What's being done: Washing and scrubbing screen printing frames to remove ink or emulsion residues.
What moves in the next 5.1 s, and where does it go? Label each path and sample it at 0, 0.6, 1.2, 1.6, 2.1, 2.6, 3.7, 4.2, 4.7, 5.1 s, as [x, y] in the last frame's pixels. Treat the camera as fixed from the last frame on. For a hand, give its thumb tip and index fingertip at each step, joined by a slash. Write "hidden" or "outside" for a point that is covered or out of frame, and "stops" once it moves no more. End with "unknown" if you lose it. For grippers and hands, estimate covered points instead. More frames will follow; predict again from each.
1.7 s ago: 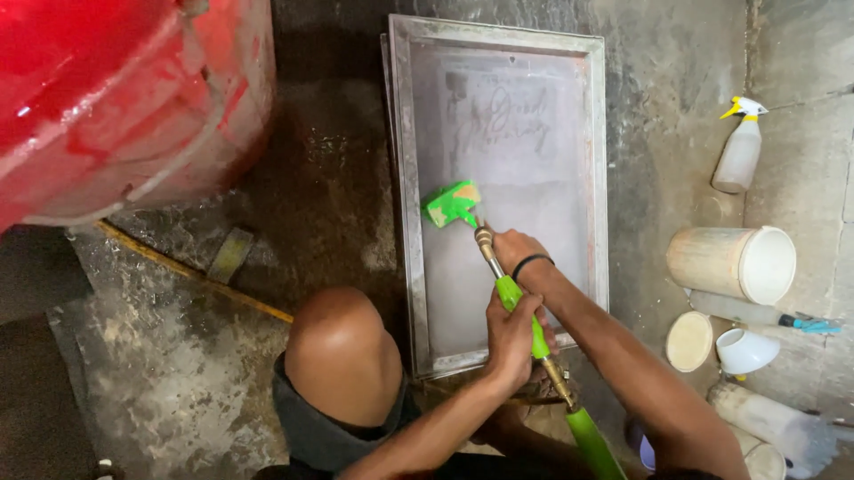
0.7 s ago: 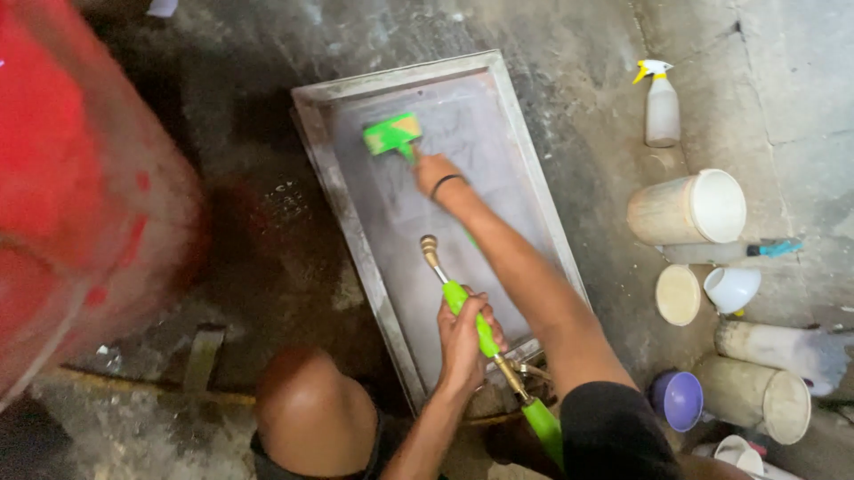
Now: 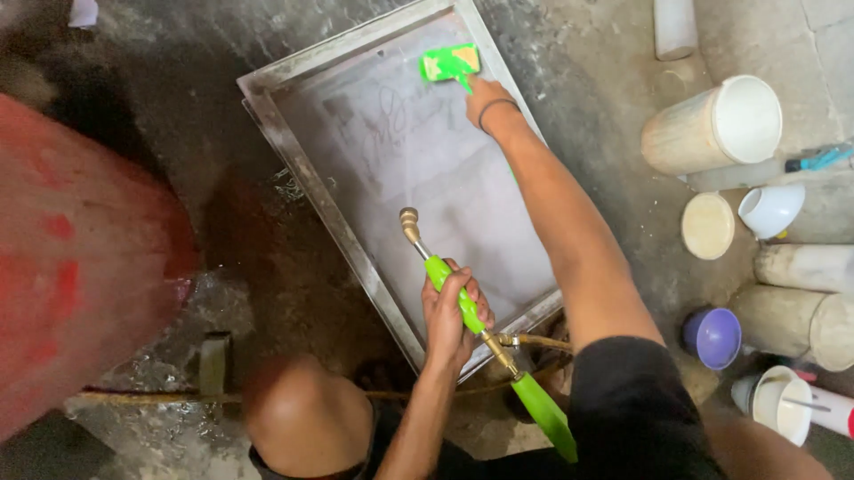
green long-handled scrub brush: [454, 67] [458, 70] [444, 61] [329, 99] [435, 99] [383, 70] [522, 225] [462, 198] [389, 200] [386, 157]
green and brass spray wand with hose: [478, 327] [492, 315] [475, 313] [474, 315] [471, 334] [471, 327] [511, 359] [521, 361] [500, 358] [497, 357]
left hand: [468, 263]/[457, 267] [482, 261]/[473, 265] [466, 267]/[458, 274] [456, 277]/[447, 284] [459, 289]/[450, 296] [452, 281]/[444, 290] [506, 300]/[496, 305] [508, 307]/[500, 311] [473, 309]/[468, 316] [468, 306]/[463, 313]
right hand: [466, 93]/[464, 82] [478, 97]/[475, 90] [462, 87]/[461, 80] [365, 128]/[360, 123] [446, 129]/[443, 114] [395, 109]/[393, 100] [544, 248]/[537, 230] [490, 214]/[483, 196] [421, 223]/[416, 205] [408, 191]/[400, 171]

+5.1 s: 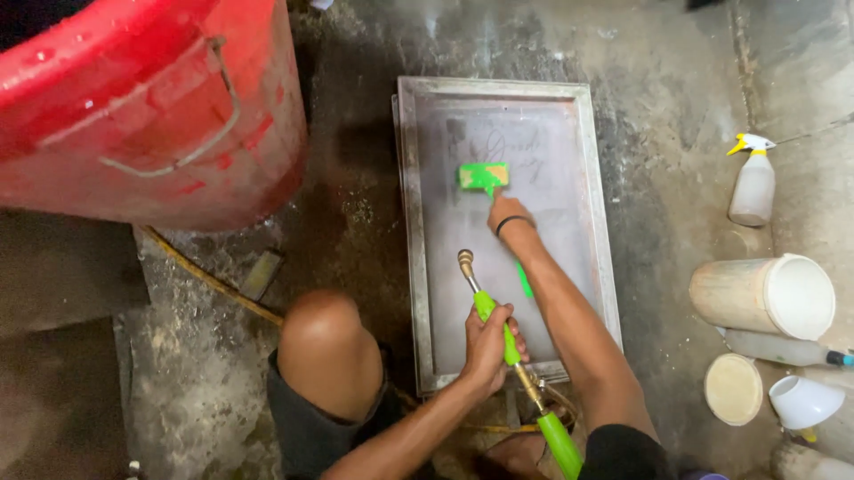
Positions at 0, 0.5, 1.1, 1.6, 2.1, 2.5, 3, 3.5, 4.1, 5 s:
green long-handled scrub brush: [486, 180] [453, 147] [448, 167] [448, 164] [496, 107] [550, 120] [488, 128] [505, 197] [555, 210] [567, 184]
green and brass spray wand with hose: [514, 360] [501, 321] [495, 314] [497, 314] [503, 313] [508, 314] [503, 319] [512, 352] [500, 371] [500, 354]
left hand: [509, 305]/[500, 311] [499, 274]/[489, 281] [488, 262]/[479, 268] [491, 264]/[480, 268] [510, 269]/[497, 273] [518, 271]/[505, 275] [501, 270]/[490, 274] [531, 306]/[519, 309] [519, 310]/[511, 313] [514, 299]/[505, 302]
right hand: [490, 213]/[490, 197] [469, 180]/[462, 167] [463, 196]/[461, 185] [462, 198]/[459, 175] [501, 134]/[501, 129] [549, 154]/[550, 145] [493, 169]/[494, 145] [525, 231]/[525, 207] [539, 246]/[543, 237] [552, 215]/[557, 206]

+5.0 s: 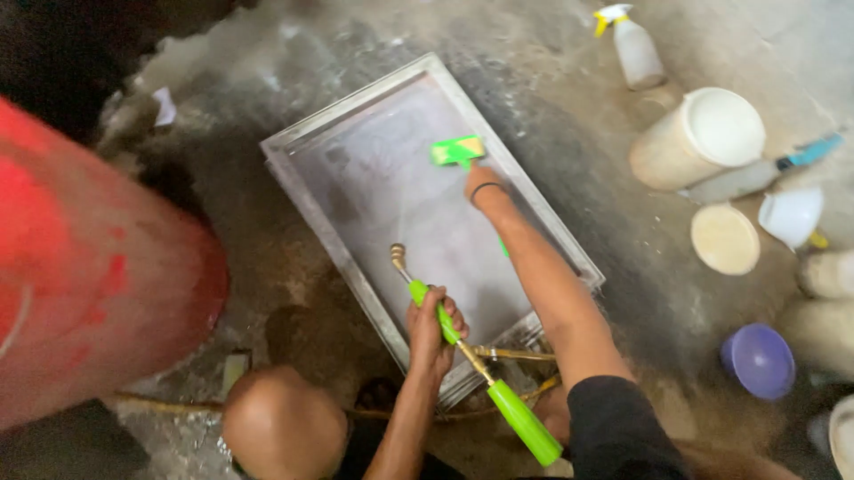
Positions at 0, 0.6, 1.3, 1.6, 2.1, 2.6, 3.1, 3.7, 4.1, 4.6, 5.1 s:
green long-handled scrub brush: [460, 153] [412, 146] [345, 170] [419, 158] [448, 241] [625, 249] [652, 296] stops
green and brass spray wand with hose: [462, 347] [446, 319] [443, 313] [463, 332] [475, 351] [506, 350] [547, 315] [560, 347] [592, 331] [652, 298] [635, 324]
left hand: [446, 290]/[441, 297] [442, 283]/[436, 292] [425, 276]/[421, 286] [453, 289]/[446, 296] [446, 296]/[444, 304] [484, 289]/[477, 296] [520, 266]/[508, 273] [533, 285]/[522, 293] [567, 265]/[555, 274] [637, 260]/[608, 262] [482, 336]/[476, 361]
right hand: [466, 187]/[468, 176] [433, 170]/[435, 163] [377, 190]/[372, 178] [438, 191]/[438, 180] [479, 253]/[477, 238] [627, 270]/[631, 261] [602, 287]/[597, 274] [569, 320]/[575, 332] [620, 279]/[591, 276] [557, 214]/[551, 203] [561, 310]/[550, 279]

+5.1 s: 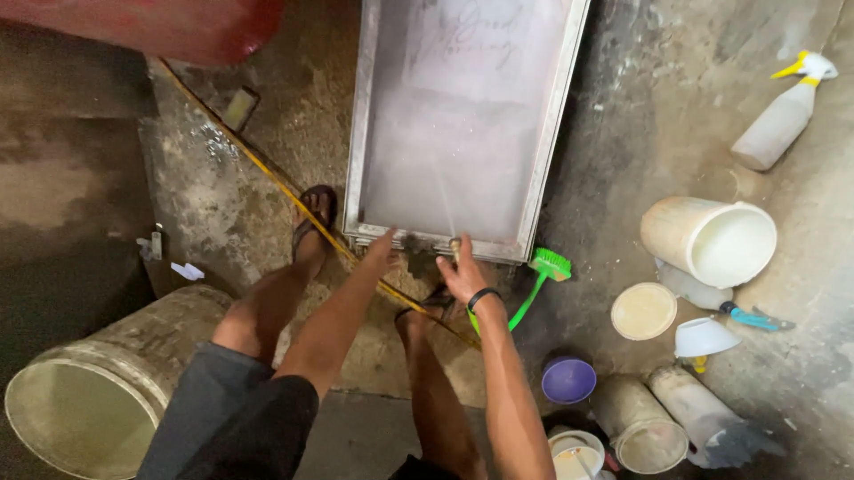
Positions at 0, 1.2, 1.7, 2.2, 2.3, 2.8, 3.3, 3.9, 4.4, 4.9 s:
green and brass spray wand with hose: [470, 304] outside outside outside outside outside outside outside outside outside
aluminium printing screen with cursive lettering: [460, 107] [424, 113] [399, 140] [392, 151] [391, 150] [386, 152] [386, 148] [392, 144] [394, 131] [391, 43]
left hand: [403, 226]/[392, 235] [344, 241]/[336, 266] [328, 258]/[309, 292] [312, 266]/[296, 290] [311, 268]/[297, 293] [298, 257]/[288, 285] [306, 260]/[284, 291] [303, 262]/[288, 285] [283, 222]/[278, 256] outside/[259, 29]
right hand: [437, 259]/[461, 236] outside/[576, 434] [492, 479]/[538, 404] outside/[324, 426] outside/[242, 444] outside/[264, 423] outside/[384, 417] outside/[431, 409] outside outside

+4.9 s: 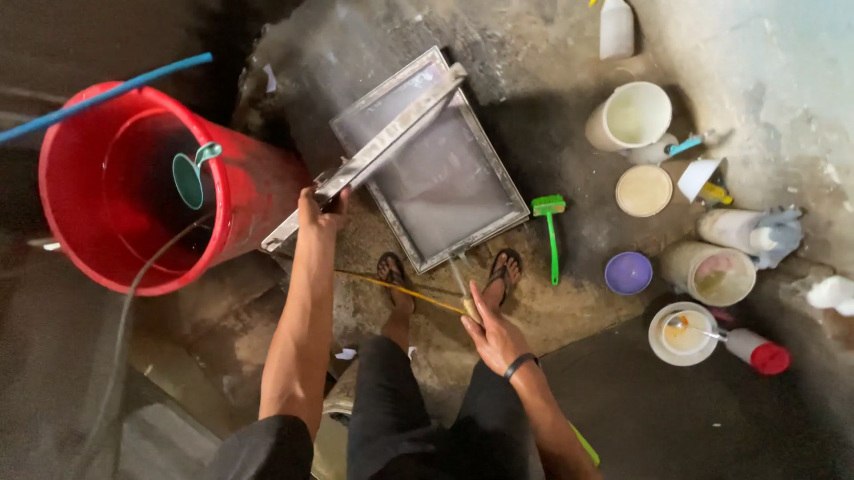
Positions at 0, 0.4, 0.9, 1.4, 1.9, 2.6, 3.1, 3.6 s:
green and brass spray wand with hose: [523, 377] [530, 374] [497, 327] [487, 314] [477, 360] [460, 321] [486, 337] [469, 314]
aluminium printing screen with cursive lettering: [371, 160] [376, 139] [367, 145] [352, 138] [346, 136] [348, 139] [350, 138] [342, 138]
left hand: [319, 181]/[328, 189] [298, 167]/[309, 175] [290, 173]/[303, 184] [277, 173]/[291, 188] [273, 170]/[288, 187] [271, 171]/[285, 187] [275, 165]/[289, 184] [268, 164]/[282, 176]
right hand: [465, 324]/[470, 284] [462, 311]/[467, 282] [467, 293]/[476, 258] [453, 292]/[459, 260] [406, 326]/[408, 289] [430, 298]/[438, 267] [434, 298]/[440, 265] [432, 286]/[448, 249]

